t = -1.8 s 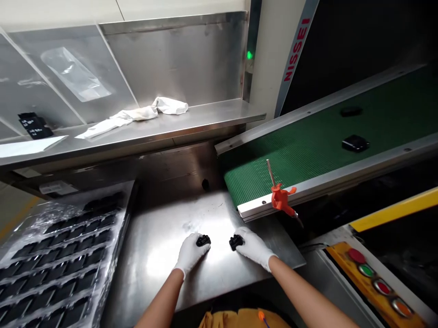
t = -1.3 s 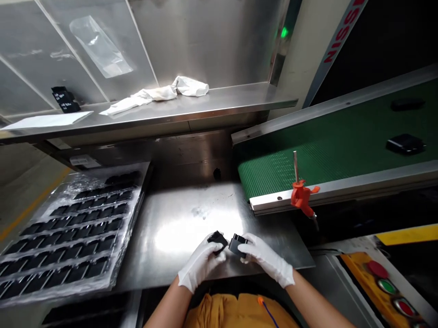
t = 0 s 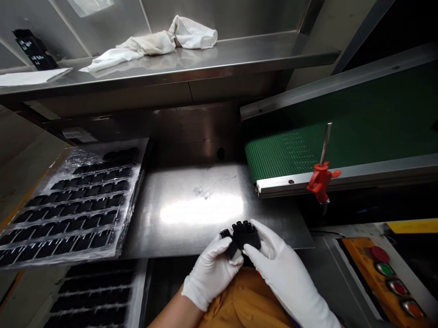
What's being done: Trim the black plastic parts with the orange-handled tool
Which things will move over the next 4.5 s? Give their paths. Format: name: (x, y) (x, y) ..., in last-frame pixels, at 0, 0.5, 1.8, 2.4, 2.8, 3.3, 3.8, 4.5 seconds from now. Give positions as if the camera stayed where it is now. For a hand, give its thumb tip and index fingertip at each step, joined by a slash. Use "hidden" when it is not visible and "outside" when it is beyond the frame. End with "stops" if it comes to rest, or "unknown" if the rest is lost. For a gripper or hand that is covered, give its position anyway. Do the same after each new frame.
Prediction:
black plastic part: (229, 244) (227, 245) (220, 249) (219, 247) (228, 241) (228, 238) (231, 246) (224, 261)
black plastic part: (246, 235) (243, 243) (235, 240) (232, 241) (249, 228) (247, 231) (250, 235) (248, 258)
left hand: (232, 240)/(229, 240) (225, 232)/(236, 239) (224, 269)/(239, 226) (221, 261)/(228, 226) (229, 250)/(233, 223) (227, 247)/(230, 226) (239, 265)/(234, 226) (221, 265)/(228, 239)
right hand: (247, 243)/(246, 220) (251, 249)/(243, 229) (250, 244)/(242, 231) (237, 242)/(232, 240) (256, 232)/(256, 235) (256, 239)/(254, 234) (253, 233)/(254, 228) (275, 270)/(261, 266)

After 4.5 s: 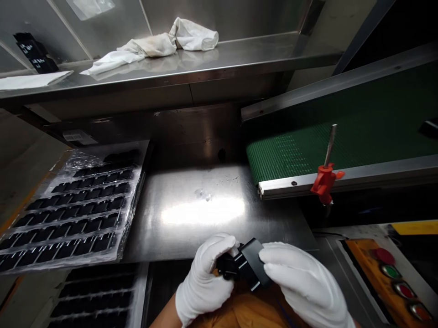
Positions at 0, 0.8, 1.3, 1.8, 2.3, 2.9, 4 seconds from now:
black plastic part: (228, 265) (229, 244) (222, 235) (215, 231) (213, 232) (218, 269) hidden
black plastic part: (254, 263) (252, 233) (246, 229) (244, 225) stops
orange-handled tool with metal nozzle: (324, 181) (324, 181) (324, 181) (324, 181) (324, 181) (293, 289) (272, 285)
left hand: (225, 269)/(233, 244) (227, 241)/(227, 232) (227, 237)/(223, 231) (222, 233)/(217, 229) (223, 241)/(218, 224) (230, 276)/(224, 268) unknown
right hand: (281, 275)/(267, 272) (251, 240)/(257, 245) (247, 235)/(255, 244) (246, 227)/(252, 234) (302, 199)/(333, 183) (304, 288)/(285, 276) (288, 289)/(285, 287)

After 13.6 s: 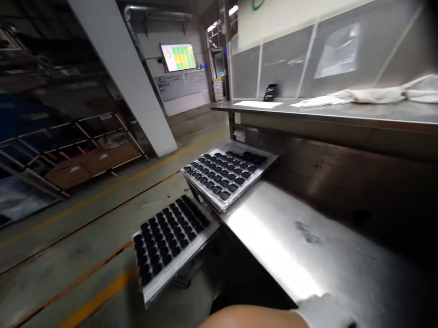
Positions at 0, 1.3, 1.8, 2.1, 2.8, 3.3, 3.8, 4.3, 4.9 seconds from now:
black plastic part: hidden (245, 279) (252, 287) (259, 294) (254, 288) (252, 285) (250, 283) (255, 283) (263, 305)

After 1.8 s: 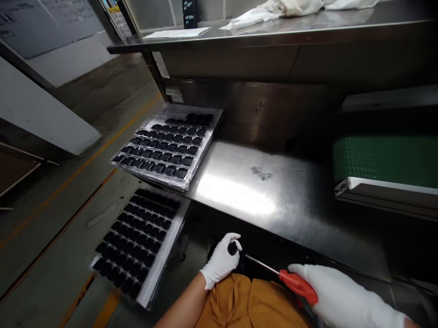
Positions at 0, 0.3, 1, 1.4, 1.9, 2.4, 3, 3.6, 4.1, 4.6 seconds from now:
black plastic part: (233, 248) (239, 250) (235, 248) (232, 247) (230, 247) (234, 243) (246, 257) (235, 243) (235, 239) (238, 240)
orange-handled tool with metal nozzle: (294, 282) (293, 278) (290, 286) (286, 282) (287, 284) (288, 290) (291, 284) (296, 284) (296, 285) (300, 286)
right hand: (302, 291)/(300, 294) (307, 290)/(301, 292) (300, 290)/(298, 294) (296, 294)/(294, 291) (292, 291)/(291, 290) (296, 298)/(295, 296) (306, 296)/(300, 293) (308, 297)/(301, 293) (307, 299)/(306, 298) (311, 301)/(308, 296)

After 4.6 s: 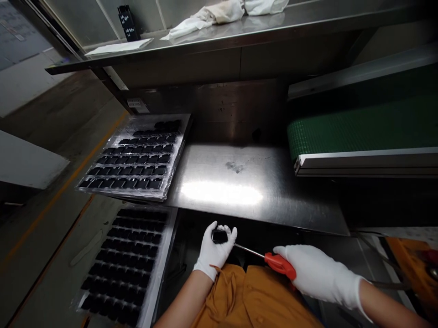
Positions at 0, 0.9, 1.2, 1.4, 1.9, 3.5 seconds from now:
black plastic part: (220, 237) (229, 233) (241, 231) (246, 231) (248, 241) (253, 264)
orange-handled tool with metal nozzle: (277, 263) (280, 248) (369, 149) (369, 138) (367, 158) (367, 158)
left hand: (217, 223)/(217, 228) (229, 221)/(228, 219) (239, 214)/(242, 217) (236, 209)/(246, 213) (234, 220)/(243, 223) (248, 244)/(256, 251)
right hand: (286, 274)/(284, 270) (297, 258)/(283, 244) (358, 160)/(360, 133) (349, 145)/(361, 139) (310, 213)/(311, 214) (257, 264)/(266, 288)

